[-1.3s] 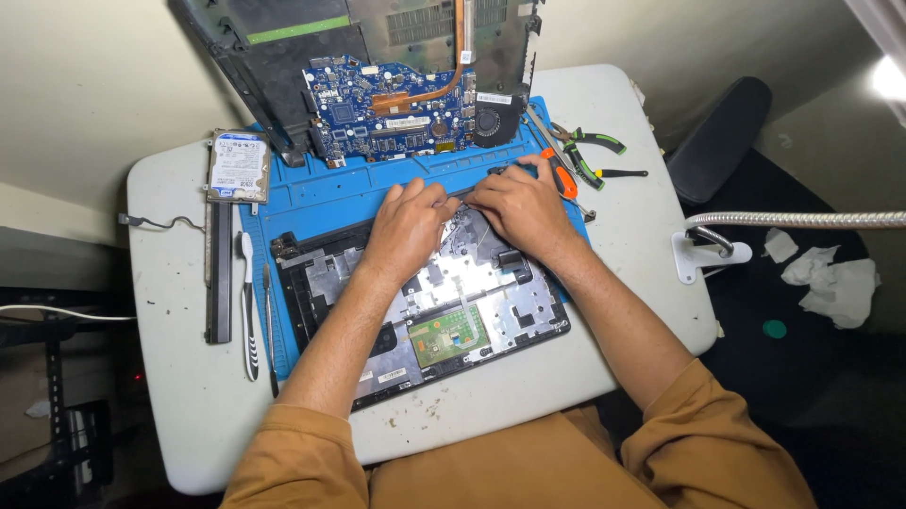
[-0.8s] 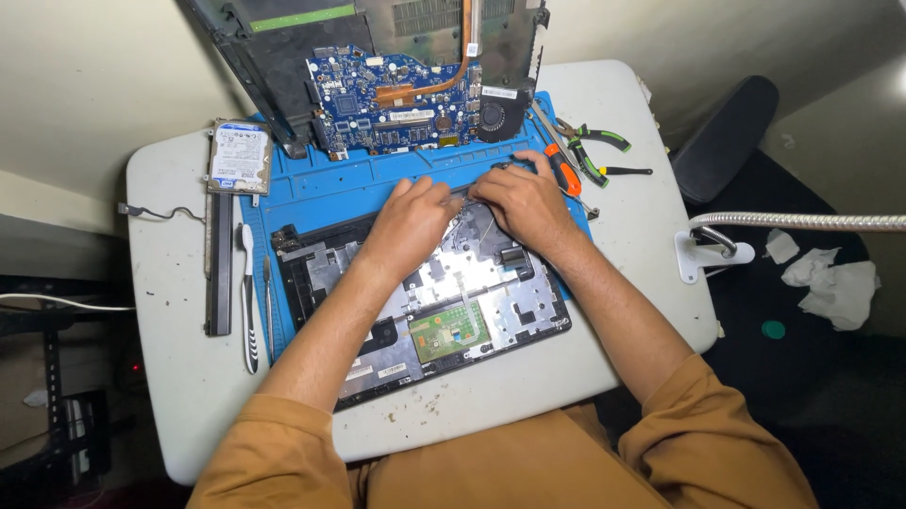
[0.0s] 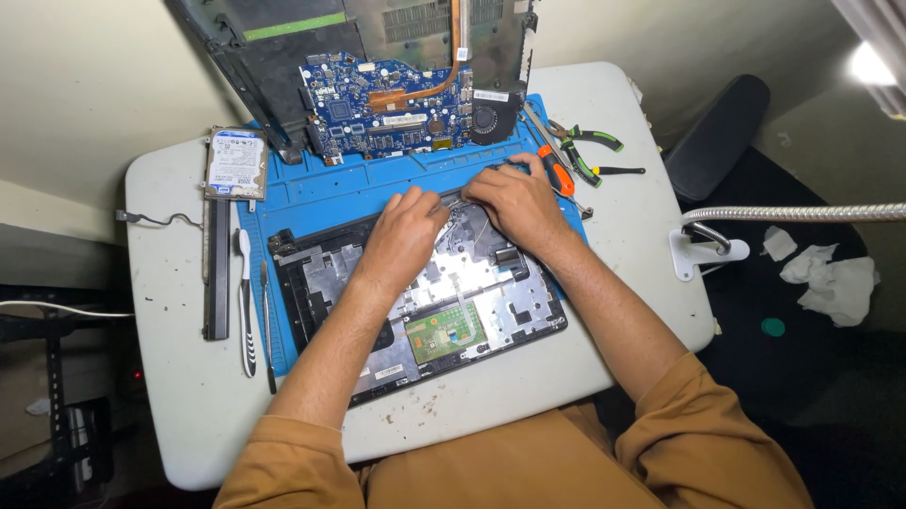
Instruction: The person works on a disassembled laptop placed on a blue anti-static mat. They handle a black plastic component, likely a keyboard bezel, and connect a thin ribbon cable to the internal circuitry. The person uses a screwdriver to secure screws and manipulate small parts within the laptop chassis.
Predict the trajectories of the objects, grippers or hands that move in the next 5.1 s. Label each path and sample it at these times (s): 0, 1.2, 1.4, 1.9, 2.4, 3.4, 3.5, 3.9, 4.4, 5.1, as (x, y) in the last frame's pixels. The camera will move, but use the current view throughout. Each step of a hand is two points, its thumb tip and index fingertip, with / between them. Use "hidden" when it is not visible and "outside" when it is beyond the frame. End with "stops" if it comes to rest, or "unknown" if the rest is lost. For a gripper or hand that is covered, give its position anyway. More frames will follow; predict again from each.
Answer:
thin black and white laptop wires: (454, 204) (493, 202) (492, 205) (496, 205) (494, 199) (501, 212) (502, 209) (493, 198) (488, 195) (483, 193)
left hand: (438, 218)/(443, 221) (482, 225)/(480, 221) (476, 221)/(475, 218) (485, 211)/(482, 214) (491, 190)/(491, 187) (491, 205)/(490, 209) (487, 207)/(485, 211) (479, 190)/(482, 189) (481, 201)/(479, 187) (466, 197)/(473, 194)
right hand: (469, 195)/(471, 199) (512, 214)/(513, 209) (506, 217)/(503, 208) (512, 221)/(514, 203) (528, 212)/(509, 190) (498, 236)/(512, 221) (500, 236)/(510, 221) (522, 216)/(515, 205) (518, 232)/(511, 225) (523, 224)/(512, 212)

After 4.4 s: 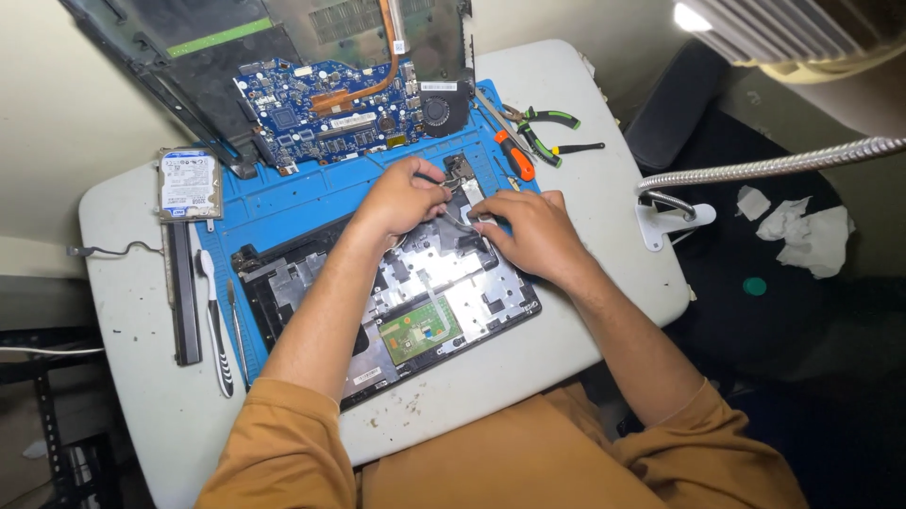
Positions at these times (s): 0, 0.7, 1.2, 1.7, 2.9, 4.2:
thin black and white laptop wires: (447, 188) (442, 187) (427, 193) (429, 195) (415, 198) (418, 200)
left hand: (441, 195)/(439, 181) (428, 192)/(435, 188) (404, 202)/(415, 197) (407, 220)/(411, 214) (396, 204)/(401, 198) (404, 214)/(409, 205)
right hand: (479, 222)/(473, 215) (483, 214)/(471, 203) (492, 211)/(462, 196) (484, 211)/(459, 194) (466, 218)/(439, 202) (450, 226)/(431, 209)

